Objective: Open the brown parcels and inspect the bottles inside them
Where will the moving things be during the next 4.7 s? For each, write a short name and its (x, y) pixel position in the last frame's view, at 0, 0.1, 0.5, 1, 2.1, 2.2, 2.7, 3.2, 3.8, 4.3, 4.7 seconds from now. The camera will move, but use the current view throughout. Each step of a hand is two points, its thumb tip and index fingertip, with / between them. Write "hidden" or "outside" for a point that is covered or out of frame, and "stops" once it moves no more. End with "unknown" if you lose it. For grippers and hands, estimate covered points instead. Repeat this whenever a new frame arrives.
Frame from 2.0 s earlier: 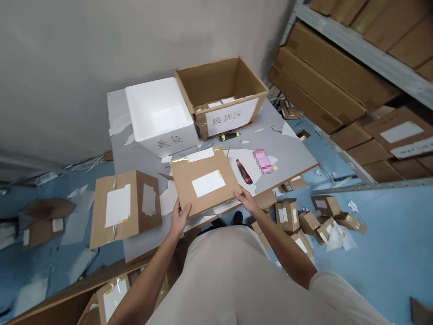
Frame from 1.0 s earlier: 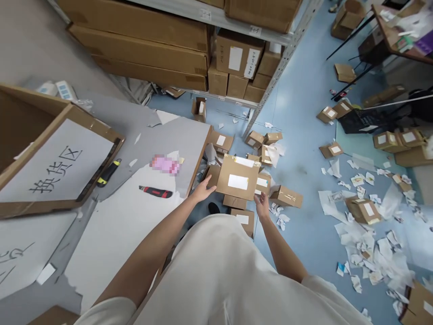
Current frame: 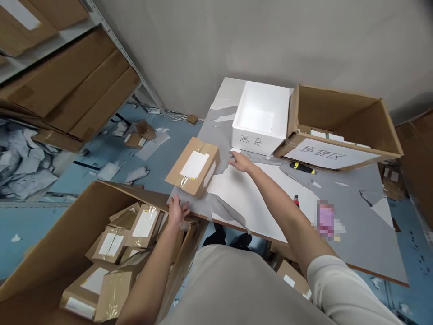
taped brown parcel with white labels: (194, 168) (196, 168) (198, 172) (250, 187) (259, 194) (259, 197) (256, 195) (257, 196) (259, 199) (258, 197) (259, 196)
left hand: (176, 194)/(174, 195) (167, 189)/(174, 188) (170, 183)/(181, 181) (231, 184)/(230, 180) (243, 212)/(241, 201) (241, 208)/(239, 200) (242, 190)/(240, 194) (238, 220)/(239, 206) (242, 192)/(238, 199) (237, 205)/(237, 197) (240, 212)/(240, 202)
right hand: (228, 163)/(228, 154) (210, 152)/(213, 141) (210, 157)/(214, 145) (284, 209)/(289, 194) (284, 227)/(284, 213) (289, 227)/(286, 217) (291, 204)/(285, 207) (283, 233)/(283, 216) (297, 209)/(289, 213) (294, 224)/(292, 212) (285, 228)/(284, 216)

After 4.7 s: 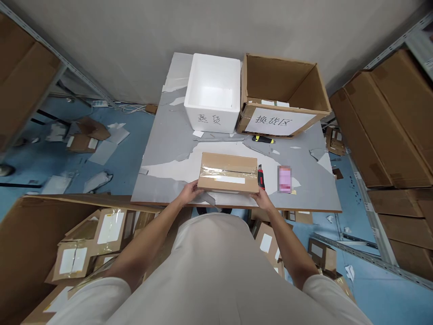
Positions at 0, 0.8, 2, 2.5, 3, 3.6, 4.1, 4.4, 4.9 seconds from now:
red and black utility knife: (260, 177) (260, 177) (260, 177) (261, 175) (234, 157) (212, 168) (219, 168) (240, 169) (276, 174)
left hand: (205, 190)/(206, 182) (200, 177)/(202, 175) (206, 176)/(203, 173) (207, 182)/(199, 170) (217, 193)/(221, 182) stops

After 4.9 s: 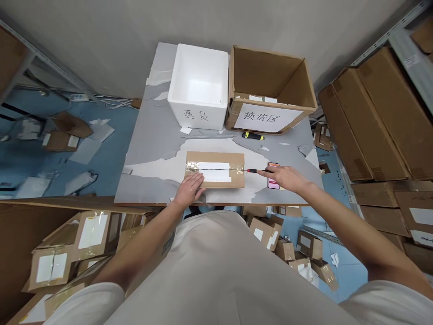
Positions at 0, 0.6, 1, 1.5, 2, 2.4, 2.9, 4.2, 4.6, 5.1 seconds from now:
taped brown parcel with white labels: (214, 170) (216, 170) (215, 166) (216, 169) (216, 168) (214, 164) (209, 166) (209, 164) stops
red and black utility knife: (258, 172) (257, 176) (255, 173) (257, 186) (258, 186) (247, 171) (231, 139) (247, 165) (247, 157) (248, 174)
left hand: (205, 189)/(206, 179) (206, 191)/(195, 160) (208, 187)/(195, 157) (207, 188)/(196, 158) (198, 171)/(189, 152) (184, 156)/(185, 154) (190, 192)/(186, 190) (184, 164)/(178, 161) (186, 173)/(176, 163) (204, 182)/(194, 159)
right hand: (279, 175)/(257, 172) (263, 182)/(260, 174) (260, 178)/(258, 170) (260, 190)/(257, 182) (261, 192)/(261, 187) (250, 171)/(251, 171) (232, 137)/(234, 138) (248, 167)/(248, 166) (248, 162)/(249, 159) (250, 179)/(252, 170)

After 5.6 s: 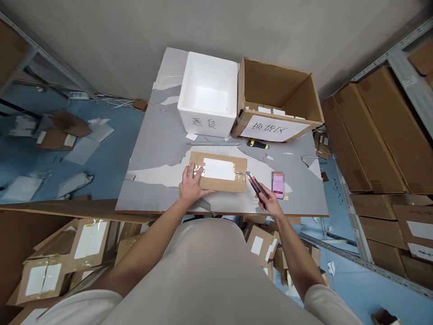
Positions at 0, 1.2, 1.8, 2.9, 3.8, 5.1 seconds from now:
taped brown parcel with white labels: (218, 172) (219, 175) (219, 175) (220, 168) (219, 179) (219, 181)
red and black utility knife: (257, 188) (266, 194) (256, 190) (250, 207) stops
left hand: (214, 190)/(203, 169) (214, 193)/(203, 170) (207, 200)/(207, 182) (205, 202)/(208, 184) (192, 189)/(196, 159) (198, 198)/(189, 164)
right hand: (260, 194)/(259, 183) (264, 197)/(268, 190) (253, 192)/(259, 184) (238, 147)/(243, 143) (229, 205)/(222, 198) (252, 186)/(256, 170)

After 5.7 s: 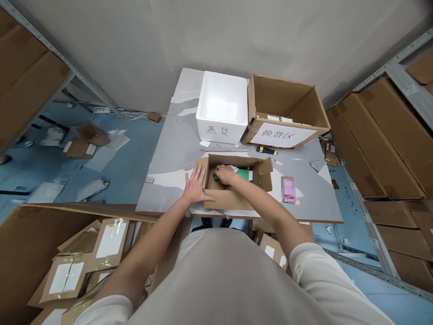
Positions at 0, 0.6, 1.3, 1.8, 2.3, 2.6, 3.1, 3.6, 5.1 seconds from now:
taped brown parcel with white labels: (233, 181) (234, 182) (234, 183) (233, 182) (222, 159) (229, 157) stops
green bottle carton: (238, 175) (229, 174) (237, 174) (236, 172) (274, 165) (261, 190) (232, 196) (230, 195) (225, 195)
cream thermos bottle: hidden hidden hidden hidden hidden hidden hidden (230, 195) (243, 190)
left hand: (215, 198)/(205, 168) (216, 198)/(208, 169) (217, 199)/(214, 180) (217, 197)/(214, 180) (213, 177)/(207, 161) (217, 187)/(216, 175) (238, 202)/(230, 187) (231, 205)/(231, 189) (232, 206)/(227, 183)
right hand: (219, 179)/(217, 175) (226, 182)/(217, 172) (238, 182)/(234, 167) (235, 179)/(232, 165) (294, 171)/(308, 154) (276, 194)/(274, 189) (244, 203)/(240, 200) (249, 197)/(249, 186) (256, 193)/(255, 182)

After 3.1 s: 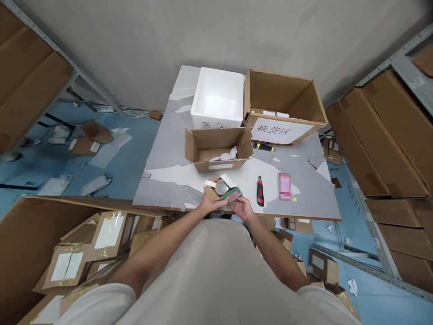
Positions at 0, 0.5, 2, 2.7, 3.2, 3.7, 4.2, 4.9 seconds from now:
cream thermos bottle: hidden (223, 190) (229, 183) (237, 169) (245, 168) (245, 169) (242, 166) (242, 170)
left hand: (229, 197)/(221, 181) (224, 200)/(224, 184) (225, 201)/(220, 178) (221, 190)/(229, 179) (235, 200)/(229, 181) (223, 186)/(235, 185) (226, 192)/(224, 181) (223, 191)/(232, 185)
right hand: (237, 198)/(232, 195) (242, 192)/(242, 182) (242, 186)/(241, 174) (264, 147)/(257, 142) (262, 148)/(264, 143) (262, 153)/(258, 138) (258, 154)/(257, 139) (267, 151)/(261, 144)

